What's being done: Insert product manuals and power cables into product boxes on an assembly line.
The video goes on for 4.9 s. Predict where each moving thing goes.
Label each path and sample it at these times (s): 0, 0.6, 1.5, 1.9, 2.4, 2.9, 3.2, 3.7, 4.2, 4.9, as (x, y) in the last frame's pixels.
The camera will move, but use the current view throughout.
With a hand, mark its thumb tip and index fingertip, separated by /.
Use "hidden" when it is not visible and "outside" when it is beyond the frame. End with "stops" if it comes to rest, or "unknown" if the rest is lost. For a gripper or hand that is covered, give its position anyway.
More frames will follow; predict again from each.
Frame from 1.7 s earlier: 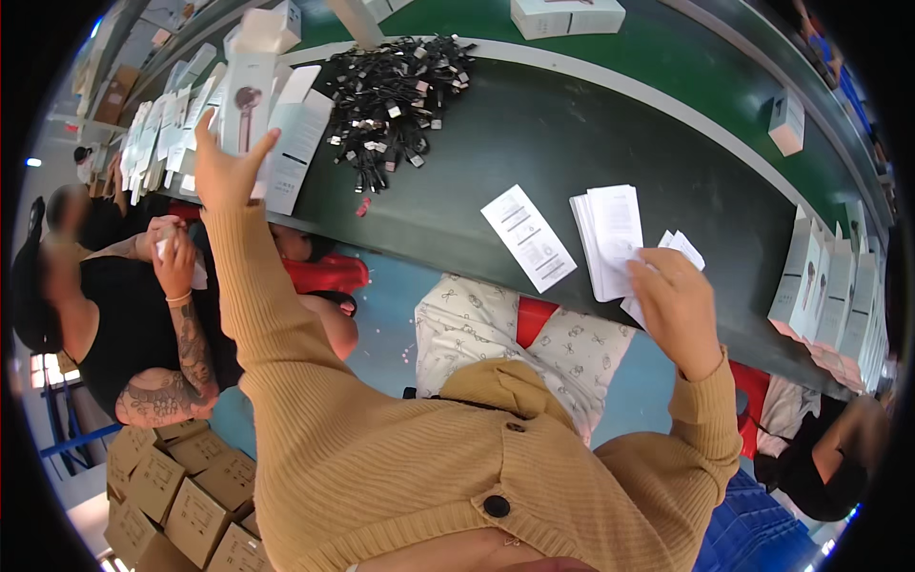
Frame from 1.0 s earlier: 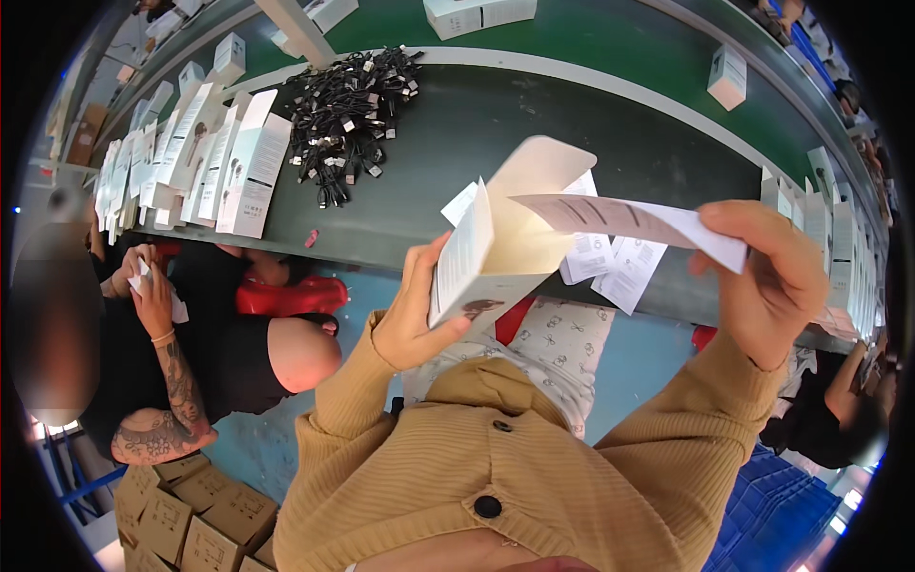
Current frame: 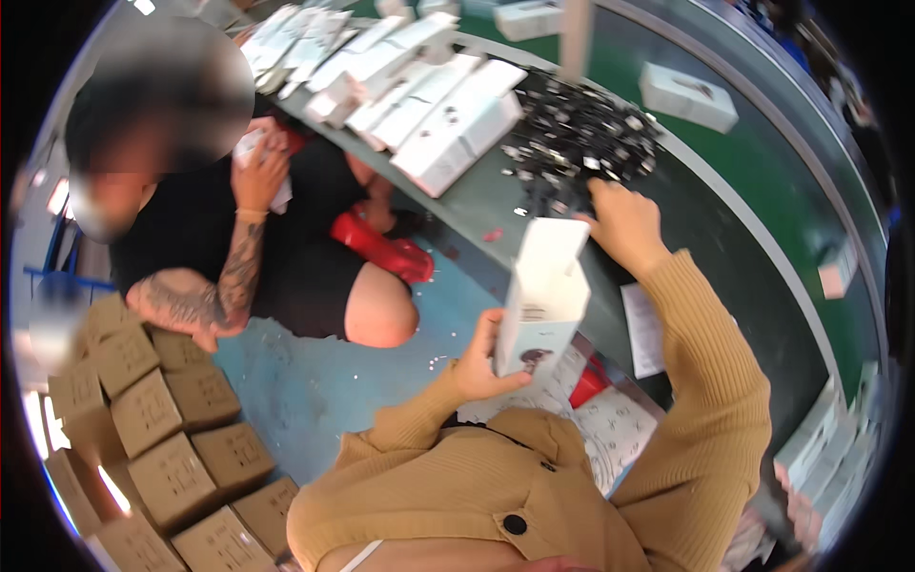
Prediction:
white product box: (540, 312) (571, 313) (712, 361) (810, 417) stops
white product box: (457, 136) (457, 136) (457, 136) (457, 136) (457, 136) (470, 112) (459, 164) (618, 333) (626, 380) (566, 335)
white paper manual: (642, 329) (642, 329) (642, 329) (642, 329) (642, 329) (642, 329) (639, 331) (753, 373) (698, 395) hidden
black USB cable: (586, 193) (675, 215) hidden hidden hidden hidden hidden hidden hidden hidden
left hand: (528, 379)/(512, 313) (550, 379)/(536, 303) (637, 412)/(652, 328) (618, 298)/(611, 226) (481, 148)/(441, 99) (449, 154)/(429, 95) (441, 166)/(412, 126) (565, 383)/(580, 283) (550, 432)/(609, 344) (534, 395)/(550, 308)
right hand: (578, 215)/(593, 190) (705, 237)/(704, 226) (623, 443)/(685, 397) (763, 442)/(794, 438) (781, 442)/(799, 445) (701, 413)/(735, 392) (633, 383)/(643, 359) (770, 414)/(779, 398) (702, 390)/(703, 370) (672, 226)/(675, 221)

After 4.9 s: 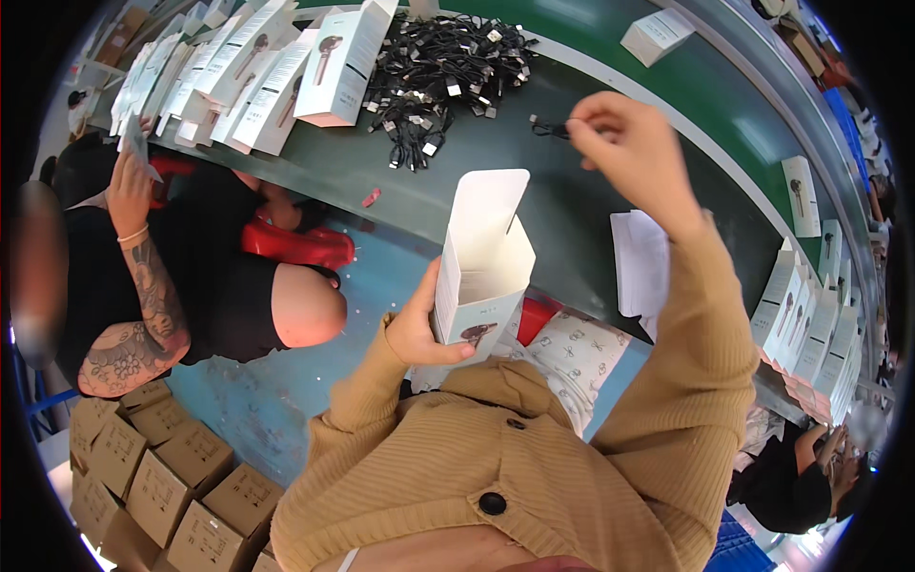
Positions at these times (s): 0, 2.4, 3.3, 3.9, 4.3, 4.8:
white product box: (480, 279) (765, 287) stops
white product box: (340, 64) (506, 318) (595, 315) (585, 304) (577, 301) (536, 279)
white paper manual: hidden (631, 274) (770, 338) (678, 266) (642, 264) (518, 289)
left hand: (470, 350)/(462, 253) (430, 333)/(511, 285) (556, 386)/(581, 299) (564, 364)/(575, 273) (554, 358)/(564, 267) (516, 356)/(512, 256)
right hand: (571, 130)/(575, 124) (624, 304)/(641, 287) (774, 340)/(778, 325) (693, 283)/(694, 267) (670, 267)/(676, 258) (604, 182)/(603, 150)

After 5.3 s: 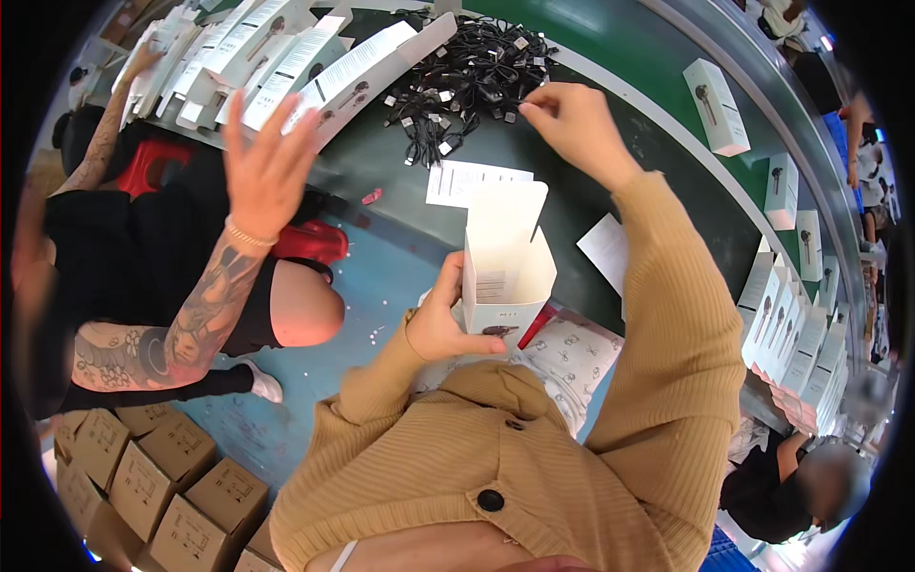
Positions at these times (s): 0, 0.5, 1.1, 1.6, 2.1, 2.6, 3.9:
white product box: (506, 275) (530, 286) (657, 287) (750, 301) stops
white product box: (360, 79) (360, 79) (360, 79) (360, 79) (360, 79) (360, 80) (577, 203)
white paper manual: (472, 180) (472, 180) (472, 180) (472, 180) (472, 180) (472, 180) (718, 333)
black USB cable: (512, 109) (564, 284) hidden hidden hidden hidden hidden
left hand: (504, 351)/(483, 253) (514, 365)/(499, 261) (631, 372)/(606, 246) (485, 192)/(475, 126) (393, 156)/(362, 104) (344, 132)/(316, 76) (568, 242)/(570, 209)
right hand: (530, 107)/(534, 103) (640, 304)/(648, 283) (596, 386)/(662, 325) (725, 320)/(751, 316) (648, 350)/(676, 324) (481, 278)/(503, 219) (721, 339)/(711, 325)

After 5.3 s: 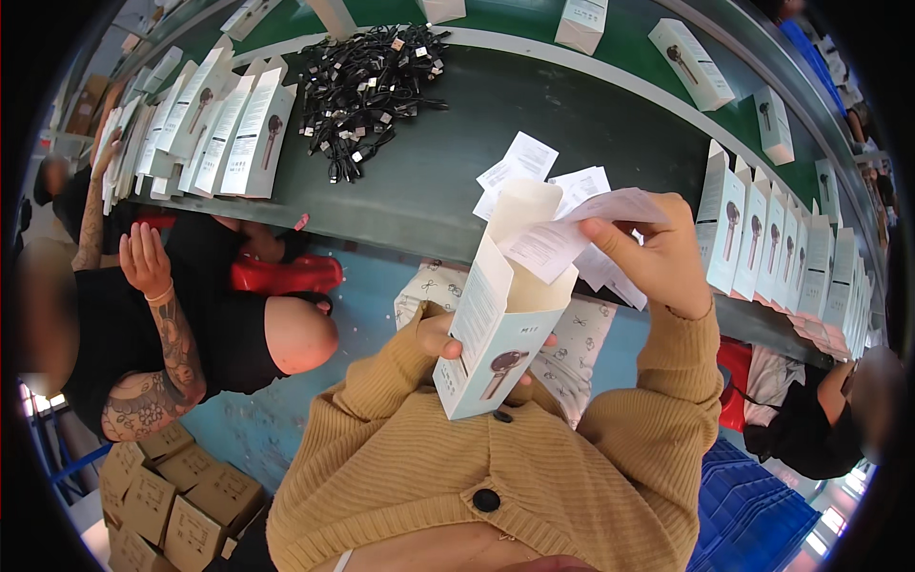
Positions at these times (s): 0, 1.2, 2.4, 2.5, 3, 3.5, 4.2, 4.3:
white product box: (503, 315) (444, 265) (519, 279) (501, 252) (792, 255) (811, 255) hidden hidden
white paper manual: hidden hidden hidden hidden (520, 179) (520, 179) (512, 192) (506, 197)
left hand: (456, 348)/(541, 313) (457, 346)/(431, 240) (503, 362)/(492, 254) (523, 358)/(501, 235) (601, 281)/(589, 182) (302, 142)/(242, 119) (275, 179)/(231, 165) (280, 182)/(239, 166)
right hand: (583, 231)/(577, 221) (470, 151)/(469, 135) (554, 354)/(557, 324) (571, 373)/(598, 322) (775, 306)/(802, 281) (806, 280)/(827, 277) (503, 279)/(510, 240) (505, 281)/(510, 242)

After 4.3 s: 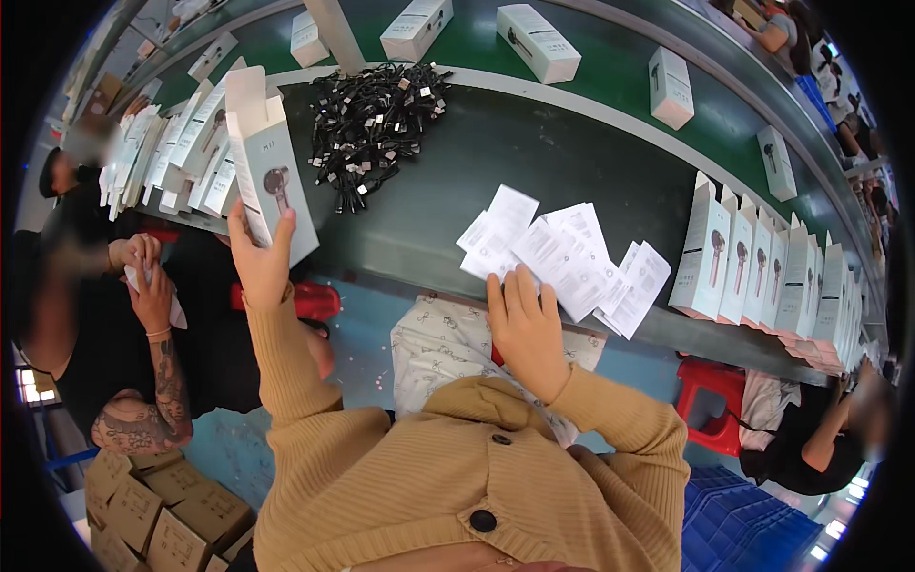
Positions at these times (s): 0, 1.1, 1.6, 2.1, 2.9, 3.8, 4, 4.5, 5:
white product box: (272, 174) (458, 211) (525, 295) (422, 291) (446, 302) (609, 248) (761, 268) (788, 276) hidden
white paper manual: (499, 233) (580, 279) (591, 282) (406, 276) (432, 327) hidden hidden hidden hidden
left hand: (288, 211)/(249, 192) (459, 294)/(461, 229) (481, 383)/(486, 282) (430, 383)/(400, 297) (453, 389)/(418, 311) (528, 361)/(549, 256) (548, 322)/(552, 230) (276, 175)/(231, 160) (277, 193)/(252, 175)
right hand: (498, 313)/(502, 276) (627, 302)/(631, 291) (653, 274)/(646, 253) (456, 153)/(448, 132) (459, 97)/(463, 93) (574, 369)/(630, 307) (720, 337)/(769, 303) (754, 290)/(777, 271) (524, 323)/(516, 290)

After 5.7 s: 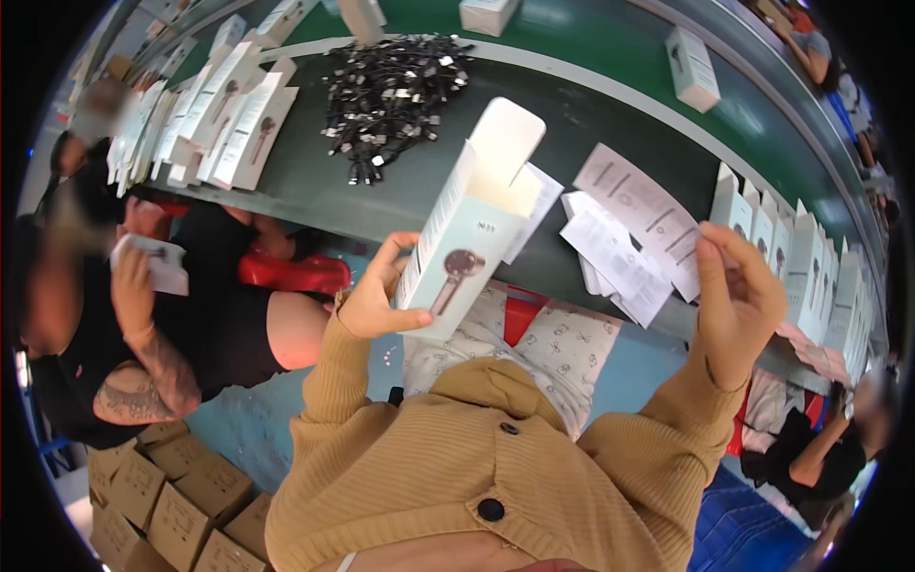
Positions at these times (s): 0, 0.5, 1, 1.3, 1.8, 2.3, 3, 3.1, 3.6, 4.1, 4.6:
white product box: (465, 236) (500, 287) (430, 268) (407, 257) (432, 248) (505, 270) (774, 249) (794, 254) hidden hidden hidden
white product box: hidden (286, 126) (286, 126) (286, 126) (286, 126) (286, 126) (286, 126) (286, 126) (289, 113) (295, 150) (521, 255)
white paper manual: (643, 214) (579, 258) (418, 260) (386, 252) (414, 251) hidden hidden hidden hidden hidden hidden
white paper manual: (532, 207) (532, 207) (532, 207) (532, 207) (532, 207) (532, 207) (532, 207) (532, 207) (532, 207) (519, 231) (692, 252)
black USB cable: hidden hidden hidden (441, 127) (475, 94) (515, 313) hidden hidden hidden hidden hidden
left hand: (428, 318)/(418, 233) (451, 361)/(461, 274) (420, 352)/(396, 276) (409, 340)/(377, 269) (426, 339)/(397, 263) (468, 364)/(458, 272) (566, 309)/(573, 206) (500, 233)/(485, 151) (312, 151)/(268, 122) (321, 208)/(285, 172) (472, 336)/(478, 251)
right hand: (699, 242)/(701, 229) (589, 244)/(587, 229) (447, 137)/(461, 128) (444, 134)/(456, 130) (494, 84)/(500, 80) (548, 316)/(536, 274) (756, 316)/(784, 297) (773, 303)/(797, 295) (671, 287)/(694, 254) (516, 292)/(510, 264) (746, 287)/(759, 272)

